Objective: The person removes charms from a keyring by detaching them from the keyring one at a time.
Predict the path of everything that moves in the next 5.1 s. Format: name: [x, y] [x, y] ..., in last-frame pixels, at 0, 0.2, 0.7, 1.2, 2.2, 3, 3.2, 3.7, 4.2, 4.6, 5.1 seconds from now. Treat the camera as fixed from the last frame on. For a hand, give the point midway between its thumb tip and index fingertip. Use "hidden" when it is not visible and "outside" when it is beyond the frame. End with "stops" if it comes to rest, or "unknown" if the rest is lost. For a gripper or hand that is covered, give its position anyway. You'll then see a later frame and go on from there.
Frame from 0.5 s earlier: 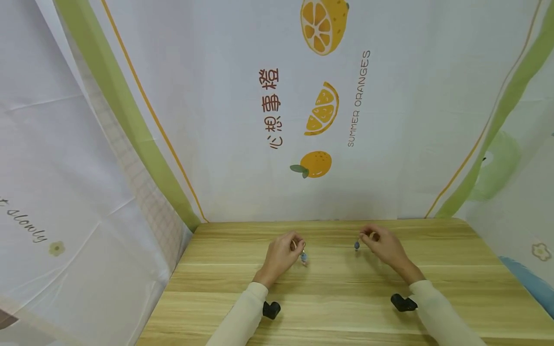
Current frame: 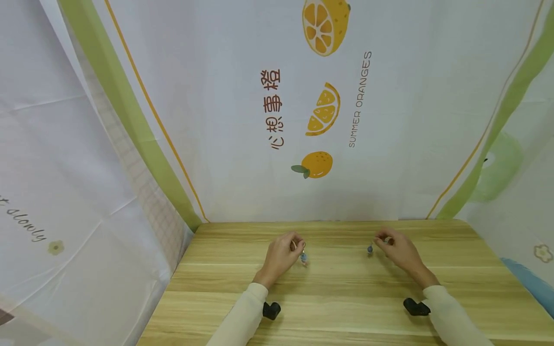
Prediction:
dark blue charm keychain: [370, 249] [375, 252] [380, 252] stops
light blue and pink charm keychain: [305, 259] [305, 258] [305, 259] [304, 258] [304, 259] [308, 258] [309, 258] [311, 258] [313, 258] [316, 255] [317, 253]
right hand: [371, 239] [377, 240] [387, 242] [395, 246] [396, 250] [341, 243] [325, 247] [307, 254] [308, 254] [313, 251] [312, 244]

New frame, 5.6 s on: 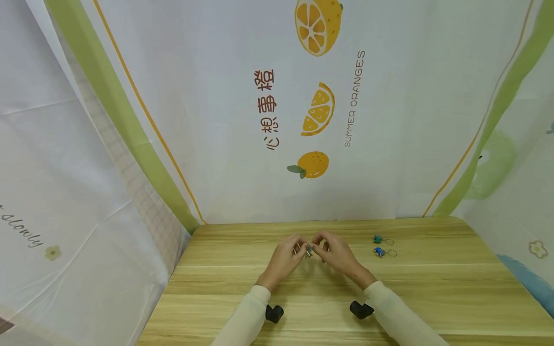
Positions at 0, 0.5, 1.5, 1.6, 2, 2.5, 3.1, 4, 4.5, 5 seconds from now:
light blue and pink charm keychain: [310, 250] [309, 252] [309, 253] [308, 255] [306, 256] [304, 259] [301, 261] stops

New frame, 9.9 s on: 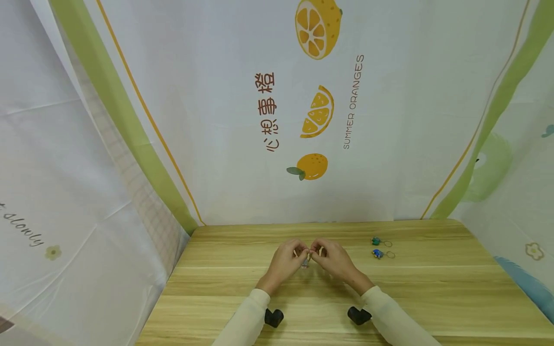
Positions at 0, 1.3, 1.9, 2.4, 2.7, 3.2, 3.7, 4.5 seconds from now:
light blue and pink charm keychain: [306, 262] [302, 257] [294, 254] [284, 254] [279, 253] [276, 253] stops
silver key on a ring: [309, 257] [315, 255] [326, 247] [332, 247] [335, 247] [336, 247] [341, 248] [342, 247]
left hand: [305, 252] [298, 246] [288, 242] [277, 242] [271, 242] [266, 243] [263, 246] [259, 248]
right hand: [306, 254] [311, 248] [321, 241] [329, 238] [332, 237] [335, 236] [343, 239] [346, 241]

